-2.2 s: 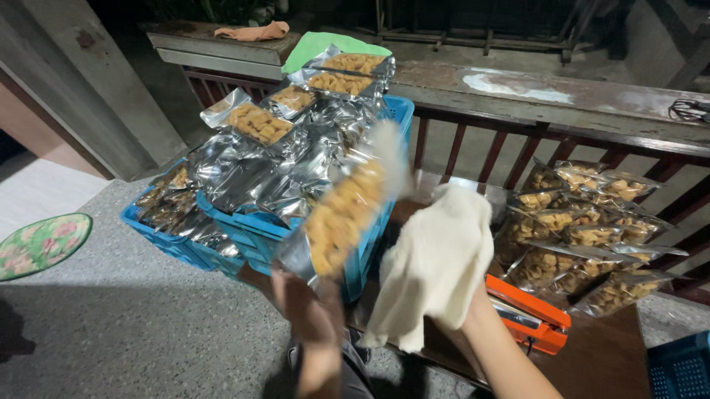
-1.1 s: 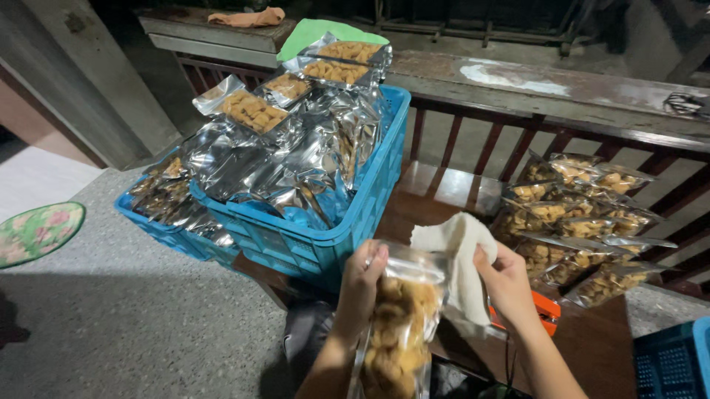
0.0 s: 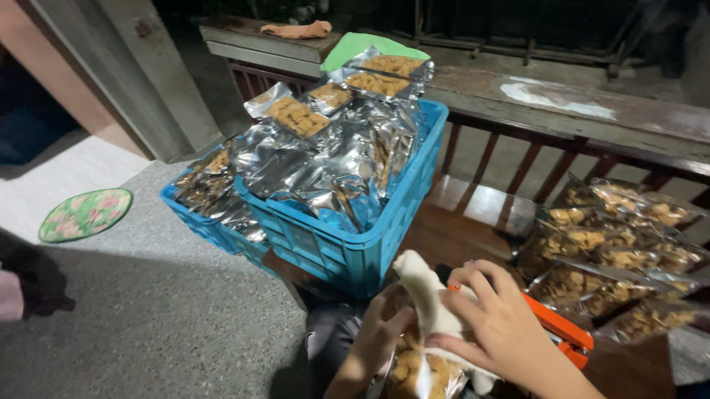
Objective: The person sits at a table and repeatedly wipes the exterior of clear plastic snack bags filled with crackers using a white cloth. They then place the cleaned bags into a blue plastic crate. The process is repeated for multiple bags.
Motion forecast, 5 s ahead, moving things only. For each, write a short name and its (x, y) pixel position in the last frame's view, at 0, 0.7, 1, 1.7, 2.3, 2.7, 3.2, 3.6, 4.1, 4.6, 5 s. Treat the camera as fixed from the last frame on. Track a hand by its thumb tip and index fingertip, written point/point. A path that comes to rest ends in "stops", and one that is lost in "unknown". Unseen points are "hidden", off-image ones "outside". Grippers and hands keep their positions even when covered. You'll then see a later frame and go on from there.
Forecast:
white cloth: (436, 310) (401, 262) (407, 233) (410, 120) (418, 140) (410, 141) (413, 135) (386, 144) (394, 144) (388, 145) (394, 145)
clear and foil bag of crackers: (419, 368) (389, 322) (384, 283) (377, 167) (382, 167) (386, 177) (369, 172) (365, 180) (353, 166) stops
left hand: (414, 307)/(425, 292) (386, 255)/(392, 256) (379, 210)/(387, 226) (390, 101)/(398, 104) (381, 98)/(395, 106) (377, 111)/(389, 115) (355, 109)/(355, 121) (350, 116)/(356, 116) (342, 102)/(349, 103) (349, 104)/(354, 106) (341, 99)/(350, 110)
right hand: (434, 338)/(445, 295) (407, 285)/(389, 260) (409, 232)/(402, 217) (402, 121)/(395, 108) (412, 136)/(404, 120) (396, 133)/(390, 119) (419, 102)/(411, 102) (371, 123)/(370, 119) (387, 122)/(384, 116) (370, 122)/(368, 115) (392, 115)/(396, 115)

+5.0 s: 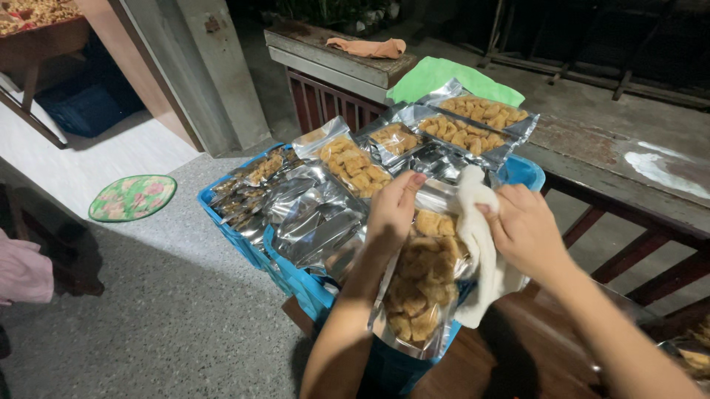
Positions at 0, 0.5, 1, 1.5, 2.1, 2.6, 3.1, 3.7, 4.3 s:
white cloth: (479, 246) (469, 270) (498, 239) (441, 232) (424, 232) (440, 266) (460, 269) (437, 259) (418, 265)
clear and foil bag of crackers: (422, 272) (434, 249) (469, 194) (407, 201) (401, 155) (404, 173) (441, 179) (423, 141) (415, 172)
left hand: (418, 178)/(425, 190) (393, 168)/(393, 171) (450, 198)/(444, 170) (406, 179)/(454, 173) (377, 177)/(431, 164) (354, 180)/(377, 157) (401, 175)/(420, 166) (416, 167)/(465, 139) (374, 172)/(459, 180)
right hand: (485, 208)/(486, 203) (467, 245)/(454, 236) (505, 209)/(500, 186) (440, 178)/(437, 155) (421, 208)/(432, 161) (444, 256)/(458, 218) (464, 275)/(486, 240) (416, 177)/(463, 130) (418, 237)/(455, 186)

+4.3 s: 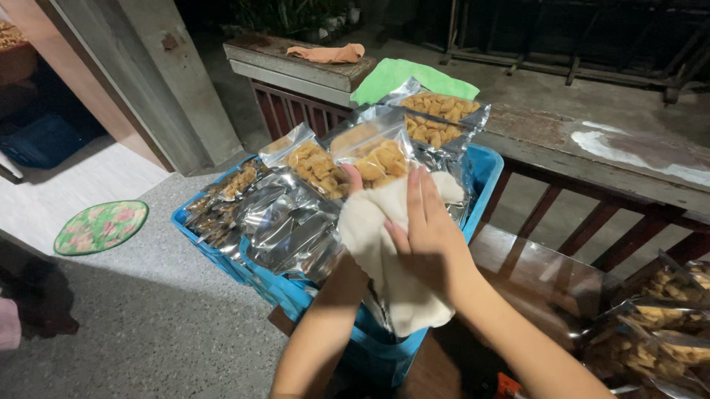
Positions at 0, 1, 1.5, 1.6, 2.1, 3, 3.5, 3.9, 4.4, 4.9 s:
white cloth: (390, 253) (422, 295) (484, 324) (496, 333) outside outside outside (628, 363) (485, 298) (512, 319)
clear and foil bag of crackers: (379, 164) (389, 194) (421, 217) (464, 252) (662, 353) outside outside stops
left hand: (342, 168)/(422, 169) (330, 168)/(388, 148) (364, 176)/(422, 167) (413, 198)/(459, 194) (655, 303)/(648, 305) outside outside/(695, 394) (606, 330)/(602, 318) (469, 196)/(466, 188) (328, 168)/(274, 148)
right hand: (389, 227)/(418, 174) (453, 274)/(457, 234) (507, 255)/(487, 231) (505, 266)/(500, 235) (693, 359)/(674, 343) outside outside (653, 334)/(658, 313) (534, 286)/(505, 263) (566, 252)/(516, 242)

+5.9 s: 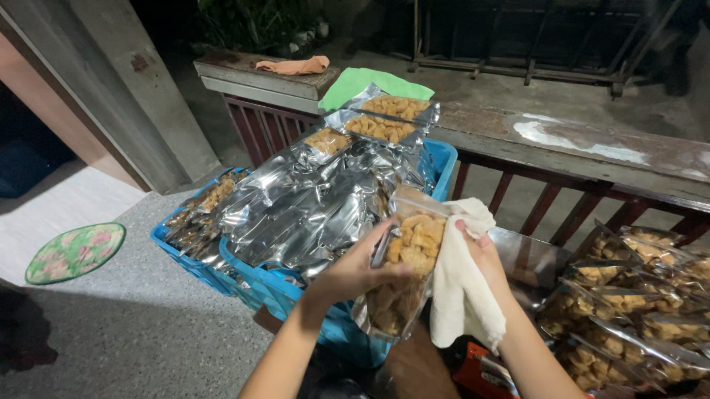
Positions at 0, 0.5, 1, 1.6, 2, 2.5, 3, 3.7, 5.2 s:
white cloth: (464, 277) (457, 285) (475, 248) (440, 285) (459, 265) (433, 251) (431, 252) (434, 259) (431, 274)
clear and foil bag of crackers: (404, 264) (395, 273) (393, 274) (395, 278) (396, 272) (392, 282) (391, 286) (401, 300) (403, 303)
left hand: (406, 268)/(404, 233) (398, 202)/(400, 195) (422, 202)/(412, 205) (419, 218)/(412, 212) (411, 211)/(401, 204) (411, 215)/(405, 209) (413, 209)/(407, 209) (398, 218)/(406, 211) (378, 218)/(394, 223)
right hand: (459, 223)/(446, 221) (468, 227)/(455, 237) (517, 241)/(490, 204) (436, 226)/(446, 213) (482, 224)/(472, 221) (432, 248)/(420, 229) (408, 245)/(433, 235) (422, 243)/(413, 232) (417, 238)/(410, 233)

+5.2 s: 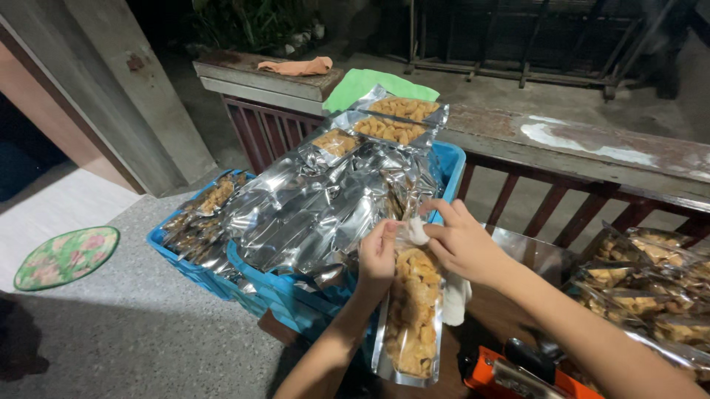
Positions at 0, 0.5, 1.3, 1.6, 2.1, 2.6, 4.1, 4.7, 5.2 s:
white cloth: (446, 279) (456, 284) (453, 286) (458, 293) (457, 291) (449, 282) (416, 257) (444, 335) (458, 324)
clear and foil bag of crackers: (413, 308) (409, 310) (416, 312) (407, 312) (409, 316) (408, 305) (429, 299) (422, 240) (383, 249)
left hand: (391, 222)/(405, 227) (390, 222)/(406, 228) (395, 235)/(406, 223) (394, 223)/(397, 235) (397, 224)/(399, 237) (379, 219)/(389, 234) (383, 243)/(414, 220) (389, 220)/(393, 207) (364, 251)/(360, 237)
right hand: (431, 242)/(423, 238) (458, 242)/(448, 232) (413, 244)/(415, 234) (443, 252)/(445, 242) (418, 246)/(420, 241) (443, 237)/(450, 226) (409, 260)/(411, 217) (465, 276)/(458, 264) (418, 356)/(400, 330)

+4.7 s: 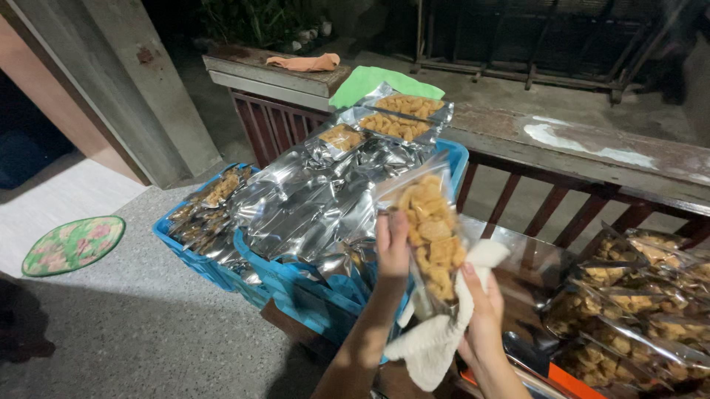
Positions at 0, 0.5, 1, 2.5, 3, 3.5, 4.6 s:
white cloth: (446, 327) (459, 315) (427, 276) (612, 361) (613, 385) (633, 352) (509, 297)
clear and foil bag of crackers: (427, 235) (389, 243) (378, 227) (557, 309) stops
left hand: (395, 214)/(400, 201) (371, 244)/(367, 231) (397, 262)/(393, 247) (569, 286)/(542, 235) (606, 339)/(572, 293) (524, 232)/(505, 197) (460, 248)/(450, 199)
right hand: (468, 269)/(463, 259) (419, 344)/(403, 319) (406, 267)/(414, 191) (670, 367)/(637, 336) (689, 388)/(654, 358) (702, 355)/(668, 325) (487, 298)/(488, 276)

